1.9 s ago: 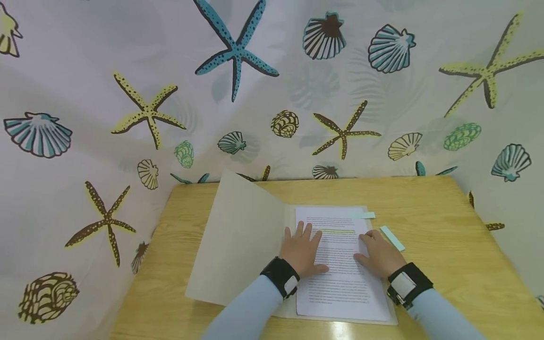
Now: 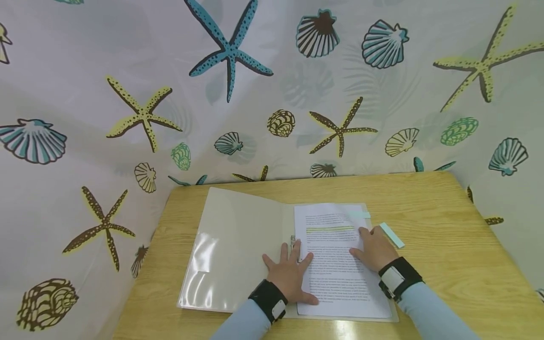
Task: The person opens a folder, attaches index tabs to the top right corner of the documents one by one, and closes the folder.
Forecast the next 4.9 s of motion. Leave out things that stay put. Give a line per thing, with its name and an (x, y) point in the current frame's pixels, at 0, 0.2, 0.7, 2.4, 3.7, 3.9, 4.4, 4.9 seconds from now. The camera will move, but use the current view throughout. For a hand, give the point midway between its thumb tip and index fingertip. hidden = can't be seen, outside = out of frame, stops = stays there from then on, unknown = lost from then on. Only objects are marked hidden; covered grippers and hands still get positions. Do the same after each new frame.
document page with yellow highlight: (337, 256) (337, 256) (338, 255) (279, 251) (279, 250) stops

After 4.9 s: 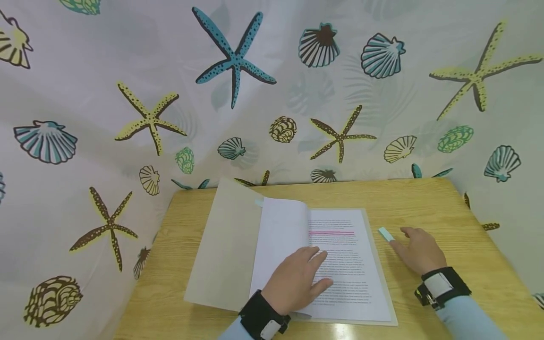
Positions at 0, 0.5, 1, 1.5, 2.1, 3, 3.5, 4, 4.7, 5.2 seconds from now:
light blue index tab pad: (387, 235) (389, 236) (354, 236) (324, 256) (321, 265) (321, 264) (321, 264) (322, 260) (327, 256) (329, 262)
left hand: (328, 263) (325, 266) (316, 251) (317, 243) (317, 254) (319, 258) stops
right hand: (391, 234) (389, 239) (357, 238) (328, 257) (324, 263) (330, 255) (329, 255) (329, 248) (331, 247) (326, 255)

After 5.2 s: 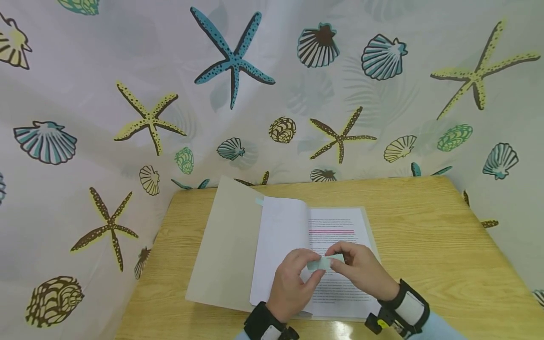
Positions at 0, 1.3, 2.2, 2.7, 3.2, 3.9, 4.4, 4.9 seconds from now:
light blue index tab pad: (327, 262) (329, 253) (334, 250) (338, 248) (363, 237) (386, 246) stops
left hand: (320, 258) (317, 259) (314, 259) (312, 258) (311, 259) stops
right hand: (325, 254) (325, 248) (330, 245) (333, 242) (361, 232) (384, 240) (386, 244) (381, 238)

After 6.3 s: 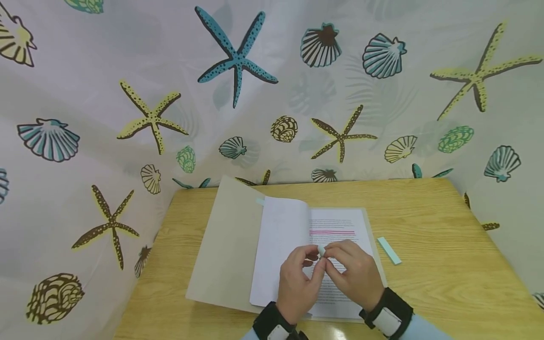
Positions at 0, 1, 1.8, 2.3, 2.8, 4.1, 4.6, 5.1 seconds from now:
single light blue index tab: (320, 252) (325, 258) (363, 220) (359, 213) (356, 214) (352, 216) stops
left hand: (321, 249) (326, 253) (333, 259) (338, 238) (346, 242) unknown
right hand: (323, 253) (323, 254) (355, 218) (355, 211) (352, 211) (348, 212) stops

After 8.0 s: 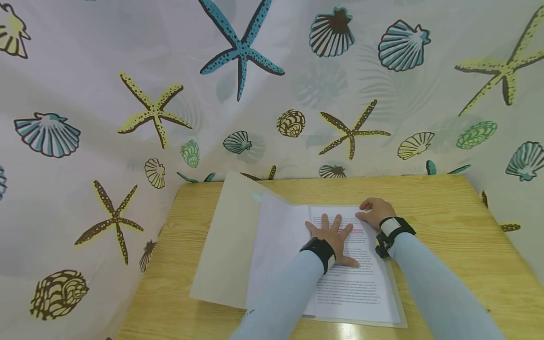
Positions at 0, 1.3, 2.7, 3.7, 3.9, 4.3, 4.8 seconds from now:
right hand: (356, 210) (357, 212) (359, 211) (358, 235) (359, 246) stops

